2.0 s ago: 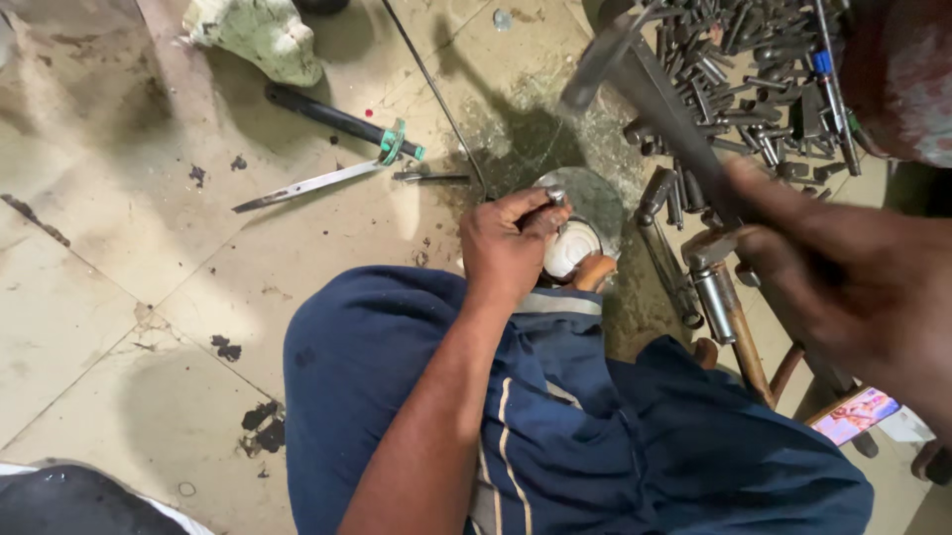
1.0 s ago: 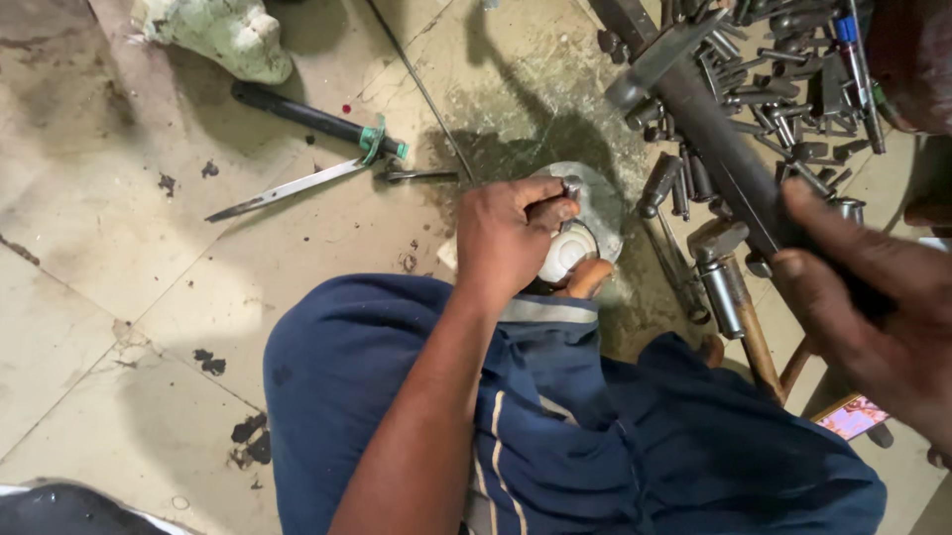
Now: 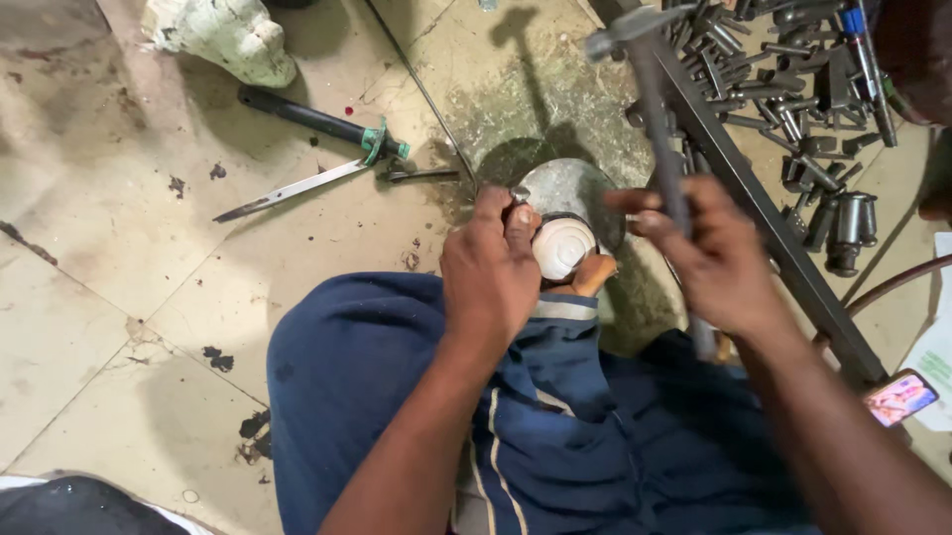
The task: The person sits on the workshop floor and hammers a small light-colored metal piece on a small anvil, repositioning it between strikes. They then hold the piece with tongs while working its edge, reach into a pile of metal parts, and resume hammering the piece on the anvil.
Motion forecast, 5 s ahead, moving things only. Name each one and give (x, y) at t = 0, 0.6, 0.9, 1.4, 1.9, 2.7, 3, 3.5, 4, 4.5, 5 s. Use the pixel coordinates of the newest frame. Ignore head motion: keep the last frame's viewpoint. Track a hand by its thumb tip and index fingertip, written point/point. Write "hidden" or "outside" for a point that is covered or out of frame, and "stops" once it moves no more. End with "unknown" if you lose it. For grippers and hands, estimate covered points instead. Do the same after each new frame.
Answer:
dark steel hammer: (666, 156) (690, 248) (789, 247) (747, 217) (845, 133) (645, 237) (689, 191) (653, 235) (632, 268) (640, 299) (719, 250)
small steel punch: (519, 199) (551, 173) (564, 179) (556, 191) (554, 195) (544, 208) (539, 213) (533, 222) (531, 234) (536, 252) (500, 234)
left hand: (525, 205)/(516, 203) (559, 184)/(561, 164) (566, 189)/(565, 168) (561, 203)/(567, 189) (560, 203)/(564, 191) (546, 215)/(555, 199) (542, 222)/(547, 203) (544, 232)/(546, 217) (539, 248)/(528, 225) (541, 261)/(531, 238) (516, 237)/(508, 230)
right hand: (646, 215)/(645, 209) (677, 292)/(669, 286) (779, 323)/(776, 304) (775, 318)/(791, 236) (851, 251)/(882, 171) (724, 323)/(706, 248) (733, 313)/(715, 238) (729, 350)/(710, 275) (717, 398)/(682, 305) (717, 420)/(687, 340) (689, 312)/(703, 306)

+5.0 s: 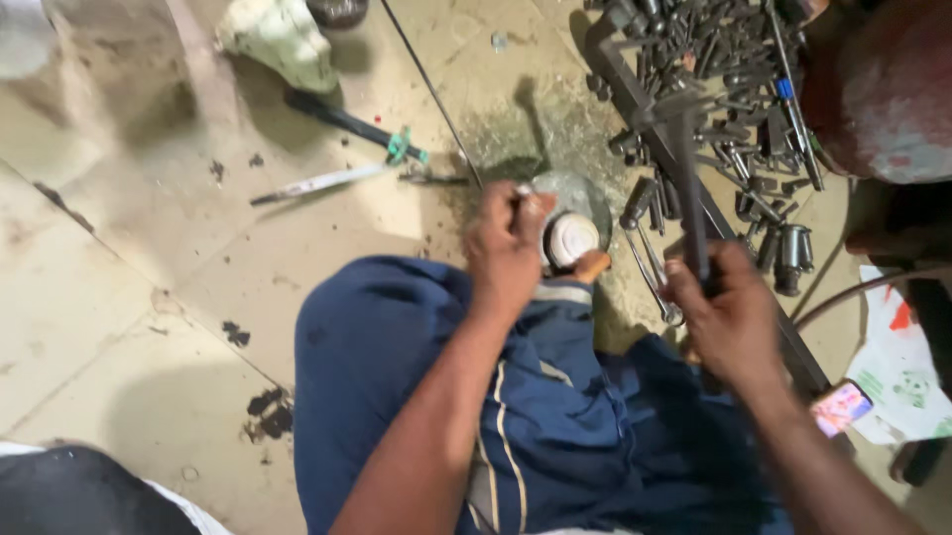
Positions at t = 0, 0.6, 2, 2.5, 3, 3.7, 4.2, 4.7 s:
dark steel hammer: (693, 215) (640, 205) (744, 212) (672, 207) (645, 234) (670, 216) (733, 207) (708, 243)
small steel punch: (522, 196) (536, 203) (553, 224) (557, 222) (565, 219) (567, 204) (550, 199) (551, 229)
left hand: (537, 197)/(528, 194) (548, 213)/(537, 209) (560, 235)/(562, 220) (562, 233)/(554, 213) (565, 226)/(567, 212) (571, 212)/(577, 201) (561, 212)/(564, 199) (561, 241)/(559, 224)
right hand: (672, 265)/(681, 266) (622, 240)/(617, 240) (765, 320)/(776, 249) (714, 302)/(701, 216) (701, 316)/(676, 247) (721, 289)/(719, 236) (761, 282)/(765, 225) (752, 333)/(754, 265)

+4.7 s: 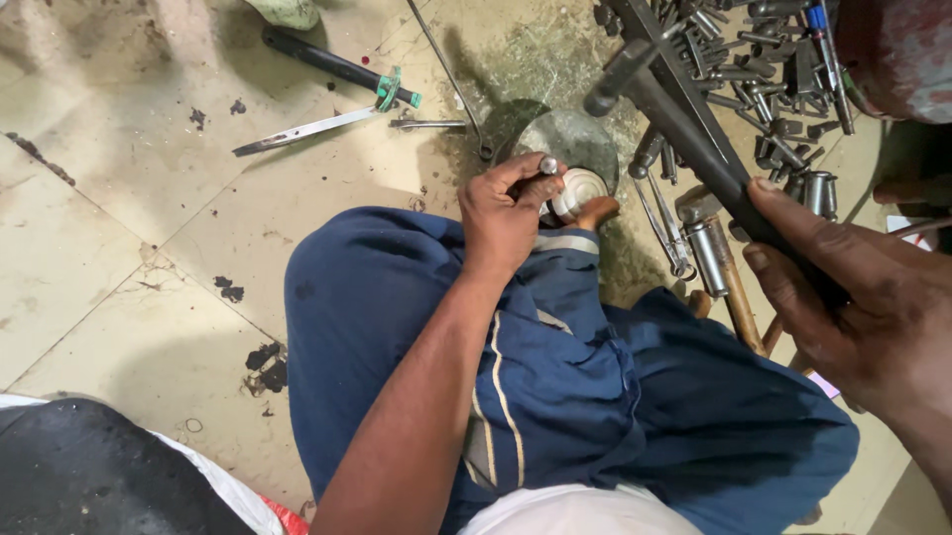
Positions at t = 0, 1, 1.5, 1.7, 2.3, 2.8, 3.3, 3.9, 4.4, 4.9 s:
dark steel hammer: (711, 168) (649, 189) (643, 219) (694, 188) (674, 174) (718, 160) (622, 198) (649, 158) (711, 104) (679, 135)
small steel punch: (546, 169) (548, 177) (547, 183) (525, 197) (537, 194) (534, 189) (540, 176) (549, 153) (558, 139) (568, 128)
left hand: (557, 182)/(554, 163) (554, 188)/(548, 171) (558, 194)/(552, 179) (541, 206)/(540, 190) (549, 201)/(547, 186) (547, 199)/(542, 182) (547, 187)/(541, 168) (555, 166)/(551, 148) (559, 153)/(565, 139) (569, 141)/(577, 130)
right hand: (756, 266)/(761, 190) (733, 299)/(707, 225) (719, 308)/(694, 241) (746, 275)/(740, 206) (756, 301)/(740, 222) (764, 287)/(771, 193) (738, 286)/(700, 220) (713, 246)/(696, 165) (745, 215)/(732, 154) (736, 207)/(730, 141)

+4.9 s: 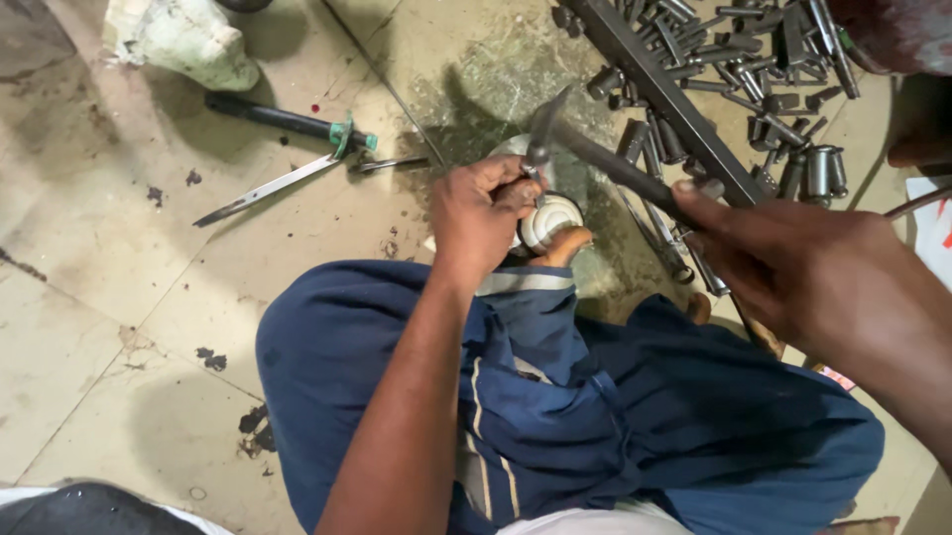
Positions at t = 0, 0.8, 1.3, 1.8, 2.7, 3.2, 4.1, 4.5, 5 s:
dark steel hammer: (640, 181) (714, 125) (700, 178) (678, 197) (745, 174) (647, 216) (715, 206) (640, 194) (686, 191)
small steel punch: (530, 169) (545, 159) (559, 157) (571, 163) (502, 121) (482, 152) (537, 149) (532, 156) (549, 154)
left hand: (532, 183)/(540, 171) (543, 176)/(547, 160) (548, 170)/(556, 154) (567, 167)/(563, 148) (515, 138)/(521, 129) (492, 158)/(494, 146) (541, 166)/(538, 151) (533, 174)/(529, 158) (545, 167)/(545, 149)
right hand: (708, 255)/(694, 186) (745, 198)/(743, 141) (745, 243)/(744, 196) (718, 265)/(725, 221) (713, 244)/(718, 218) (620, 274)/(624, 247) (719, 283)/(739, 219) (675, 275)/(678, 209) (695, 264)/(709, 197)

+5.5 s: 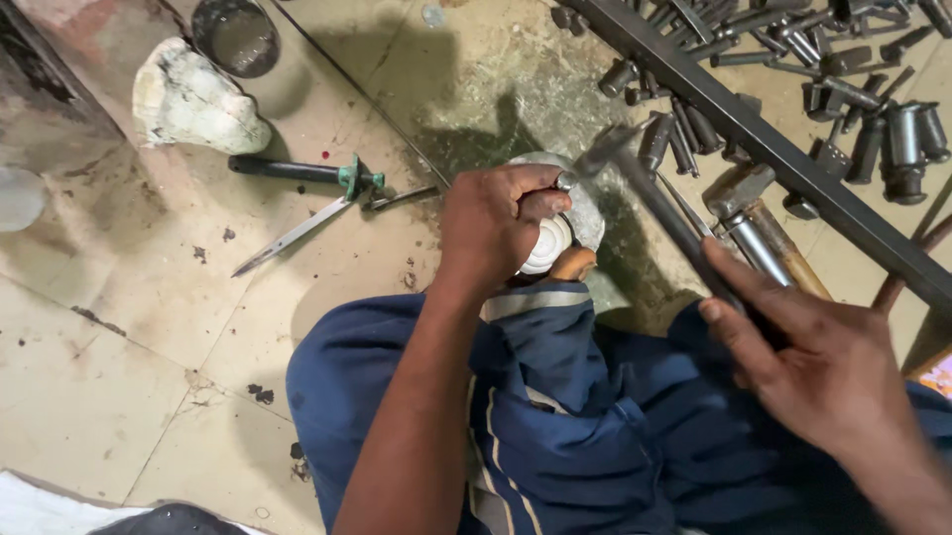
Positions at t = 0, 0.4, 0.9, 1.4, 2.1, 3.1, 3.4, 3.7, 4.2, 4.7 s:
dark steel hammer: (687, 242) (744, 236) (744, 276) (769, 333) (782, 309) (732, 315) (744, 320) (747, 330) (716, 324) (799, 311)
small steel punch: (562, 184) (575, 192) (556, 165) (508, 190) (567, 219) (575, 233) (581, 239) (584, 244) (546, 206) (563, 214)
left hand: (562, 195)/(558, 175) (567, 199)/(574, 175) (567, 185)/(563, 166) (520, 198)/(517, 186) (558, 229)/(560, 215) (568, 242)/(577, 220) (556, 252)/(579, 227) (567, 250)/(582, 230) (550, 231)/(559, 211) (561, 225)/(556, 207)
right hand: (719, 320)/(722, 257) (729, 321)/(745, 262) (733, 356)/(758, 293) (761, 401)/(787, 343) (775, 393)/(808, 330) (721, 388)/(753, 338) (727, 389)/(762, 341) (723, 397)/(759, 352) (705, 389)/(730, 342) (747, 374)/(781, 324)

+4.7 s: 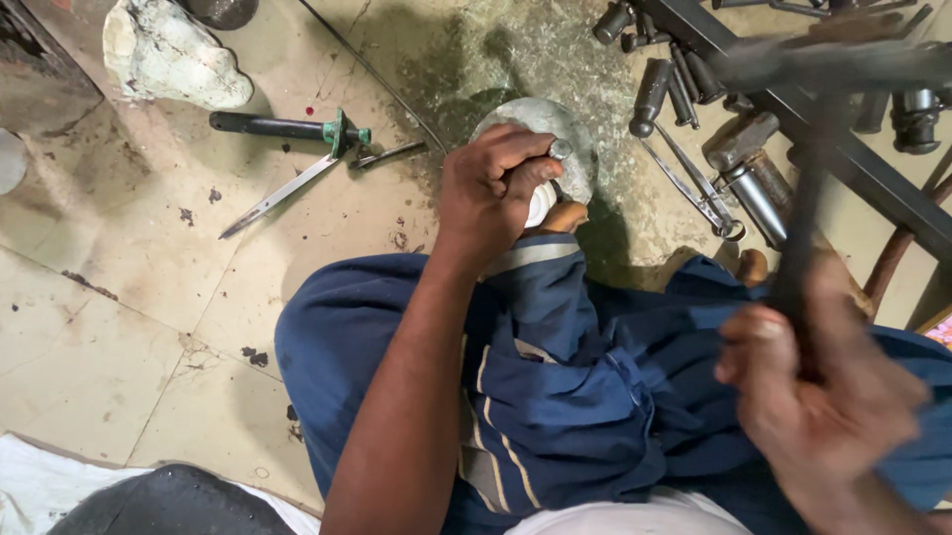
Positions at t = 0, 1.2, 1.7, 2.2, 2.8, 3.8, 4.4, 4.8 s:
dark steel hammer: (802, 230) (747, 262) (742, 272) (746, 250) (763, 143) (665, 207) (675, 217) (735, 215)
small steel punch: (556, 152) (571, 152) (497, 136) (530, 91) (546, 111) (566, 123) (580, 131) (592, 141)
round silvery ridged metal piece: (530, 199) (530, 199) (532, 171) (529, 180) stops
left hand: (555, 163)/(549, 144) (560, 155)/(560, 145) (506, 142)/(507, 131) (537, 110)/(532, 101) (542, 128)/(542, 112) (550, 133)/(558, 112) (568, 136)/(578, 117) (580, 145)/(589, 129)
right hand: (745, 301)/(783, 245) (735, 329)/(763, 274) (735, 339)/(759, 289) (748, 320)/(773, 267) (763, 235)/(777, 167) (695, 276)/(717, 219) (693, 286)/(718, 229) (707, 291)/(738, 240)

